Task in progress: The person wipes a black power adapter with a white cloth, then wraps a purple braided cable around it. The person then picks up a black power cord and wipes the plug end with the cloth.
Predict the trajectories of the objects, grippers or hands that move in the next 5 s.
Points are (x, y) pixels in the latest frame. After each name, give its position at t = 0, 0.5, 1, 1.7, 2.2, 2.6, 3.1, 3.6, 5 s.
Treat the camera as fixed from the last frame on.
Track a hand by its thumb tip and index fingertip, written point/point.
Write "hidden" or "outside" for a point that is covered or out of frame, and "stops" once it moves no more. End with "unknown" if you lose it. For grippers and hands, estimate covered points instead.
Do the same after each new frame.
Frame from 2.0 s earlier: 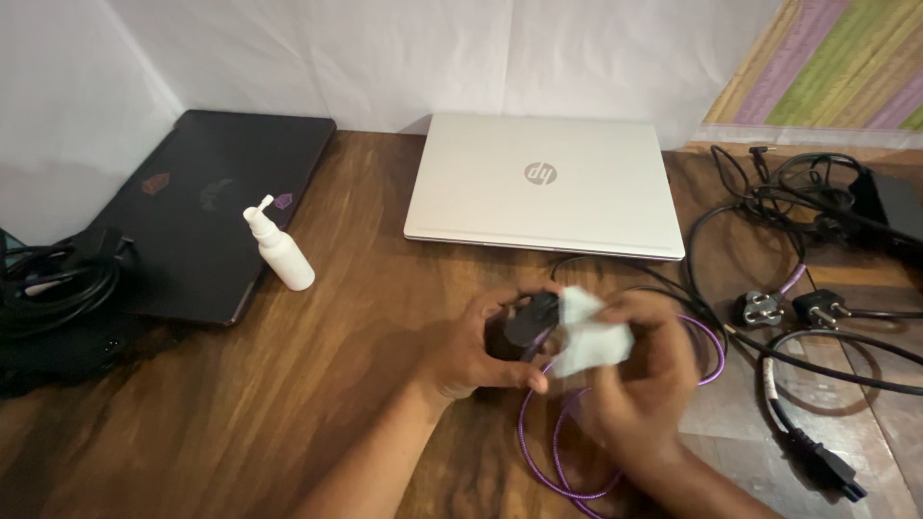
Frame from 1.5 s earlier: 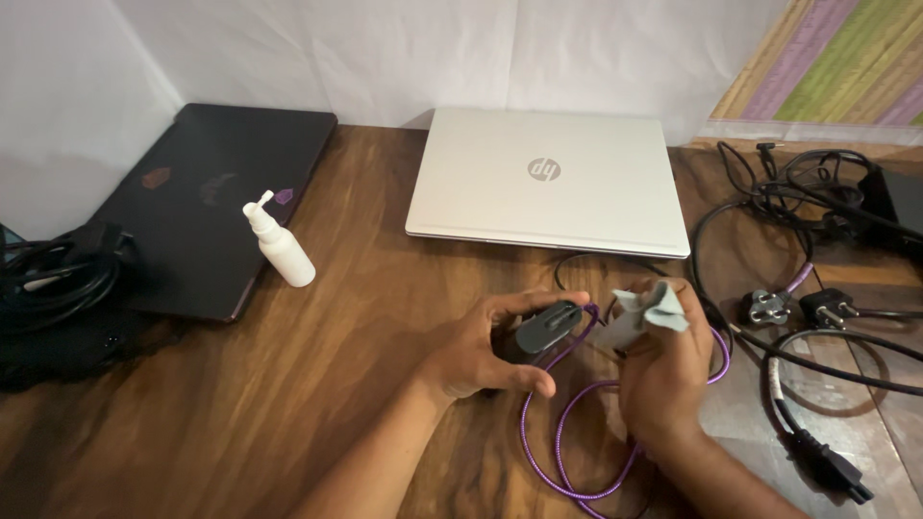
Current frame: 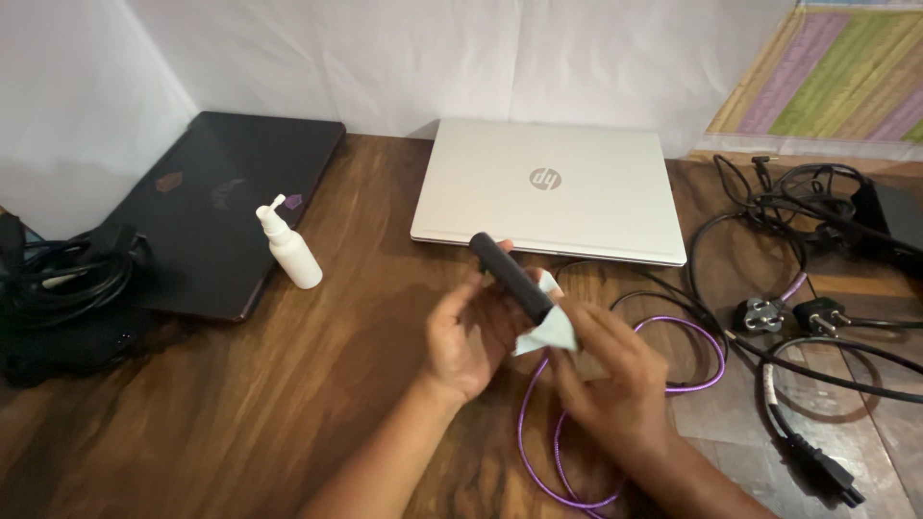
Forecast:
black power adapter: (511, 278) (518, 276) (514, 274) (534, 289) (468, 356) (493, 371) (495, 332) (517, 328) (486, 294)
white cleaning cloth: (548, 326) (608, 288) (541, 338) (515, 356) (600, 304) (625, 301) stops
purple braided cable: (562, 421) (562, 421) (562, 421) (562, 421) (562, 421) (563, 403) (659, 398) (611, 408) (567, 432)
left hand: (469, 269)/(511, 247) (492, 270)/(504, 268) (488, 271)/(513, 273) (495, 280)/(503, 267) (443, 282)/(513, 296) (482, 274)/(548, 301) (453, 273)/(539, 293) (514, 304)/(545, 301) (470, 273)/(516, 255)
right hand: (550, 358)/(559, 303) (613, 323)/(590, 313) (572, 340)/(564, 306) (540, 374)/(532, 359) (572, 323)/(580, 271) (531, 341)/(522, 297) (490, 409)/(558, 264) (585, 305)/(583, 280) (528, 351)/(543, 319)

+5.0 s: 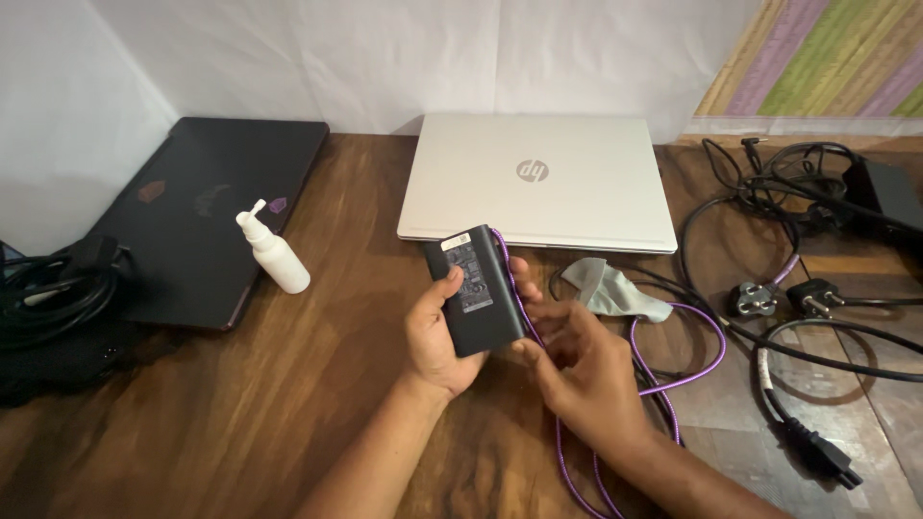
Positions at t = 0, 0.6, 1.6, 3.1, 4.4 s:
black power adapter: (475, 290) (430, 275) (509, 291) (510, 267) (521, 303)
purple braided cable: (562, 425) (548, 411) (591, 448) (642, 377) (567, 337)
left hand: (456, 270)/(504, 249) (400, 255)/(433, 218) (543, 327)/(506, 233) (474, 270)/(479, 259) (478, 272)/(476, 260)
right hand: (520, 346)/(534, 312) (511, 379)/(509, 360) (540, 350)/(527, 350) (506, 362)/(504, 346) (575, 348)/(563, 305)

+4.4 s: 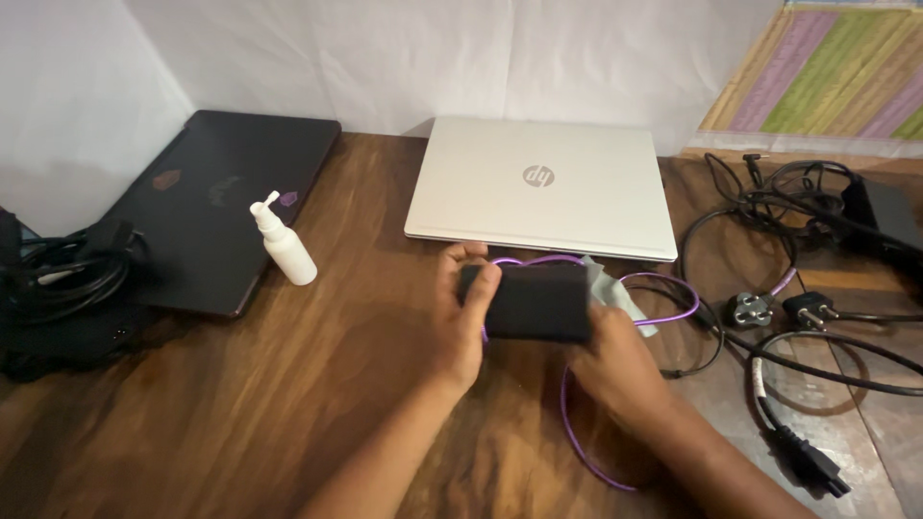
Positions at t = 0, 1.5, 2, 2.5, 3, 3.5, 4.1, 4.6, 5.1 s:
black power adapter: (528, 301) (544, 348) (534, 311) (438, 251) (478, 271) (558, 357) (536, 314) (499, 282) (553, 357)
purple braided cable: (570, 339) (551, 295) (501, 367) (499, 309) (497, 319) (544, 295) (486, 296) (473, 310) (527, 324)
left hand: (487, 269)/(486, 258) (524, 312)/(526, 283) (490, 281)/(517, 271) (387, 246)/(411, 241) (467, 240)/(456, 238) (543, 330)/(553, 284) (505, 289)/(513, 277) (471, 264)/(472, 259) (550, 351)/(538, 310)
right hand: (578, 350)/(567, 307) (570, 307)/(571, 301) (537, 363)/(536, 359) (551, 342)/(549, 326) (548, 335)/(539, 317) (584, 282)/(589, 274) (548, 353)/(541, 315) (498, 394)/(516, 385) (560, 314)/(580, 301)

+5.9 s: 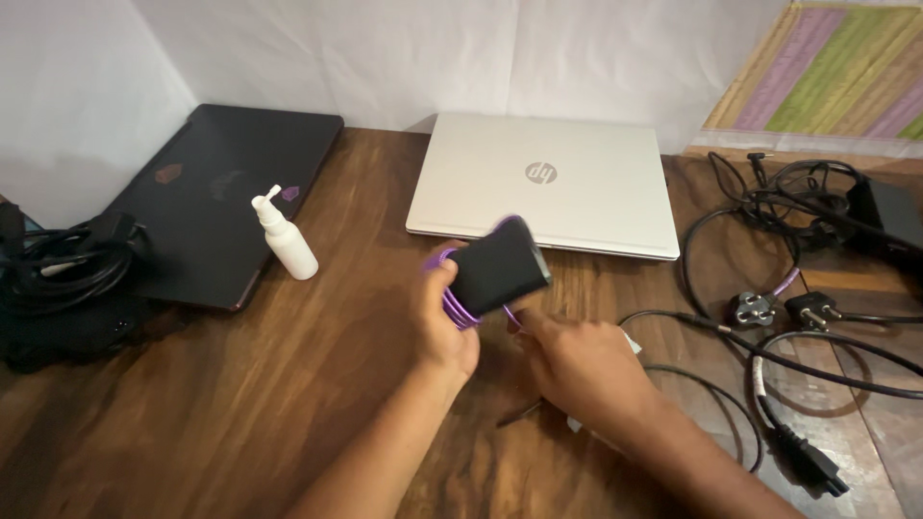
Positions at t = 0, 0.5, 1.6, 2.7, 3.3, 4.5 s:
black power adapter: (492, 271) (426, 246) (544, 331) (550, 335) (532, 315) (543, 340)
purple braided cable: (459, 301) (391, 253) (492, 306) (522, 322) (479, 298) (514, 316)
left hand: (443, 267)/(458, 250) (412, 239)/(396, 230) (515, 314)/(532, 267) (564, 362)/(540, 294) (506, 299)/(515, 268) (561, 354)/(541, 303)
right hand: (531, 344)/(520, 321) (555, 318)/(557, 304) (569, 323)/(563, 292) (569, 312)/(581, 299) (560, 340)/(564, 338) (563, 307)/(594, 292)

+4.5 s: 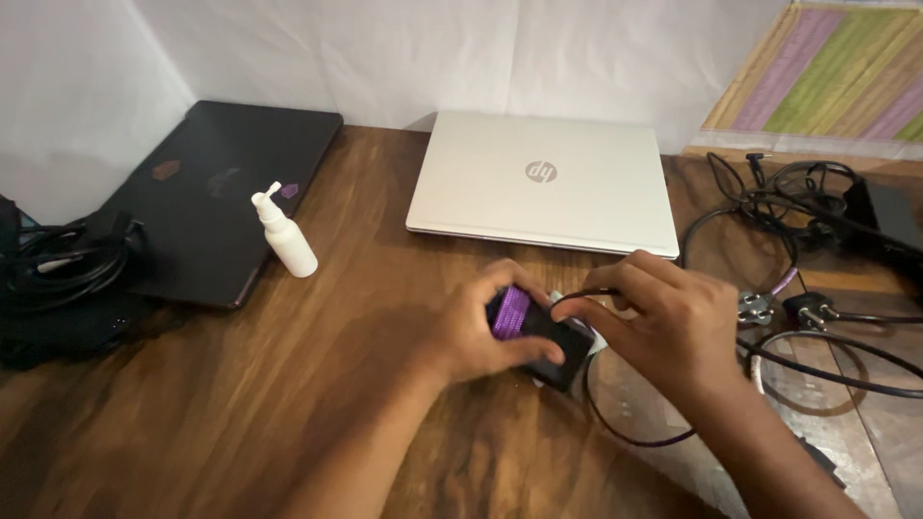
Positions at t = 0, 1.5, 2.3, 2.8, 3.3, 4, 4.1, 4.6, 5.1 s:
black power adapter: (539, 337) (458, 262) (550, 341) (529, 307) (463, 258) (546, 344) (538, 327) (496, 303) (508, 311)
purple braided cable: (511, 313) (425, 267) (507, 307) (481, 296) (427, 265) (503, 310) (488, 304) (456, 314) (482, 310)
left hand: (557, 351)/(538, 300) (443, 245)/(428, 236) (551, 339)/(543, 277) (518, 297)/(515, 266) (450, 247)/(431, 233) (537, 333)/(539, 282) (525, 315)/(531, 269) (460, 269)/(488, 253) (473, 273)/(510, 262)
right hand: (559, 304)/(590, 289) (506, 357)/(514, 345) (572, 284)/(563, 277) (563, 327)/(549, 306) (513, 357)/(517, 340) (578, 283)/(569, 274) (573, 286)/(566, 275) (562, 306)/(548, 288) (555, 310)/(571, 294)

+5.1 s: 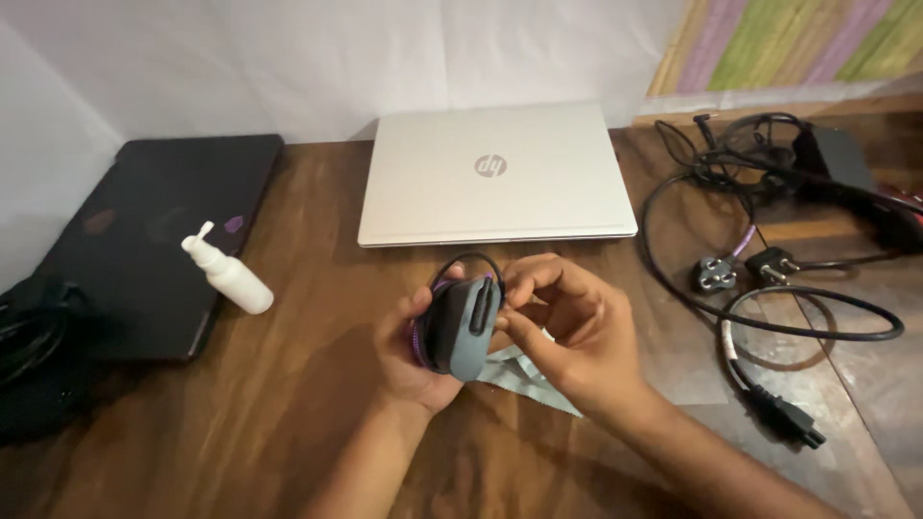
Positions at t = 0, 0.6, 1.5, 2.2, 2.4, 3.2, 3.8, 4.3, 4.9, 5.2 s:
black power adapter: (461, 326) (472, 311) (471, 308) (466, 328) (471, 331) (480, 334) (469, 334) (461, 335) (454, 334) (449, 337)
purple braided cable: (427, 334) (445, 345) (466, 350) (465, 339) (470, 338) (480, 341) (464, 339) (463, 352) (457, 357) (447, 361)
left hand: (418, 292)/(457, 274) (438, 287)/(469, 260) (434, 279)/(481, 285) (433, 273)/(493, 295) (438, 275)/(501, 299) (454, 278)/(512, 304) (441, 275)/(499, 294) (425, 275)/(506, 295) (420, 279)/(497, 300) (420, 282)/(493, 306)
right hand: (504, 321)/(516, 302) (499, 316)/(511, 293) (497, 311)/(500, 280) (487, 364)/(476, 288) (497, 357)/(486, 297) (502, 350)/(497, 311) (496, 351)/(502, 287) (521, 300)/(511, 295) (519, 303)/(502, 300) (513, 317)/(493, 312)

